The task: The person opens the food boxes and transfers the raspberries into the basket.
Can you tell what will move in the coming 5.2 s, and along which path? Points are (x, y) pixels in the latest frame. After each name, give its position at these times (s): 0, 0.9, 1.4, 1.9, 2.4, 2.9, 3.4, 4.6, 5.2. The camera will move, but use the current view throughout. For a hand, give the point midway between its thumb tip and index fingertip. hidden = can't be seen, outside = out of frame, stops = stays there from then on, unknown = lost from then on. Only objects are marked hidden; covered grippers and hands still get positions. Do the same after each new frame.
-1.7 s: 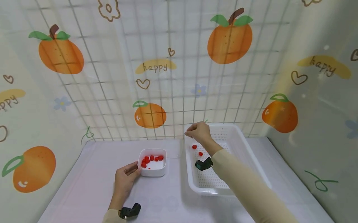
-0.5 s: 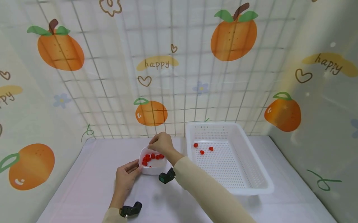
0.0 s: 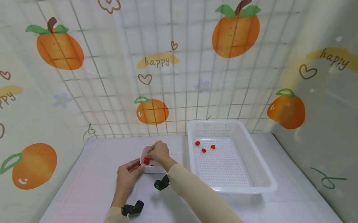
red raspberry: (147, 162) hidden hidden (147, 158) (151, 147) (167, 133) (184, 128) (211, 141) (212, 150)
right hand: (160, 153) (161, 156) (161, 155) (161, 153) (164, 144) (181, 132) (196, 127) (222, 140) (223, 147)

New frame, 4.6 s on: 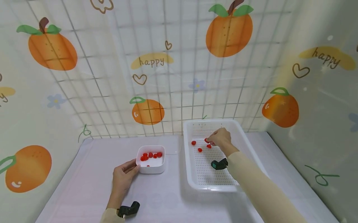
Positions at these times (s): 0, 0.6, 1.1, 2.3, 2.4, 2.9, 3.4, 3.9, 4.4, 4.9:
red raspberry: (207, 140) (209, 149) (210, 150) hidden hidden (209, 150) stops
right hand: (218, 139) (219, 146) (219, 145) (195, 127) (190, 127) (171, 133) (161, 144) (158, 150) (158, 153) (158, 154)

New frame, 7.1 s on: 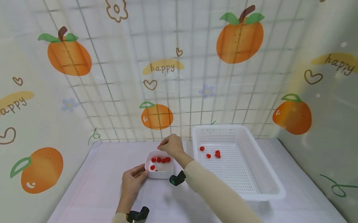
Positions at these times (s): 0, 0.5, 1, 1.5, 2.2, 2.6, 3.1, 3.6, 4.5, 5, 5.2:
red raspberry: (159, 147) (174, 138) (193, 132) (207, 135) (214, 147) (212, 155) stops
right hand: (171, 146) (186, 136) (205, 131) (218, 134) (225, 146) (225, 148) (222, 144) (210, 138) (179, 144) (169, 151) (167, 154)

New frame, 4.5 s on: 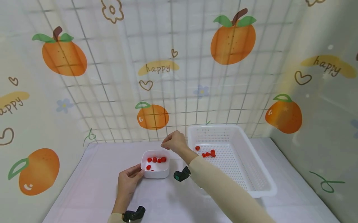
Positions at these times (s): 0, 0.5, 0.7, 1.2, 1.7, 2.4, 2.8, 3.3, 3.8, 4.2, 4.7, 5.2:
red raspberry: (148, 167) (148, 167) (148, 167) (148, 167) (148, 167) (148, 167) (146, 166) (147, 157) (157, 143) (171, 136) (195, 133) (211, 140)
right hand: (174, 143) (165, 151) (163, 154) (160, 160) (160, 162) (161, 162) (160, 162) (160, 153) (171, 141) (184, 134) (207, 131) (222, 138)

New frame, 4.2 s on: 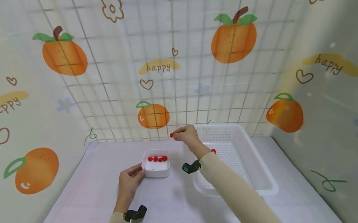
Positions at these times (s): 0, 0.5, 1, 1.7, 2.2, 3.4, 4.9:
red raspberry: (172, 135) (195, 132) (212, 140) (219, 152) stops
right hand: (185, 133) (208, 130) (223, 137) (231, 151) (229, 146) (179, 141) (168, 153)

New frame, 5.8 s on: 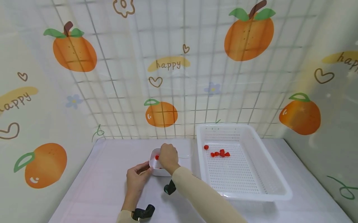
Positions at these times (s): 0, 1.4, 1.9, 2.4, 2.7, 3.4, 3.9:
red raspberry: hidden (165, 145) (188, 136) (208, 136) (216, 141) (222, 152) (221, 158)
right hand: (174, 152) (179, 142) (201, 134) (221, 134) (229, 138) (234, 150) (235, 154)

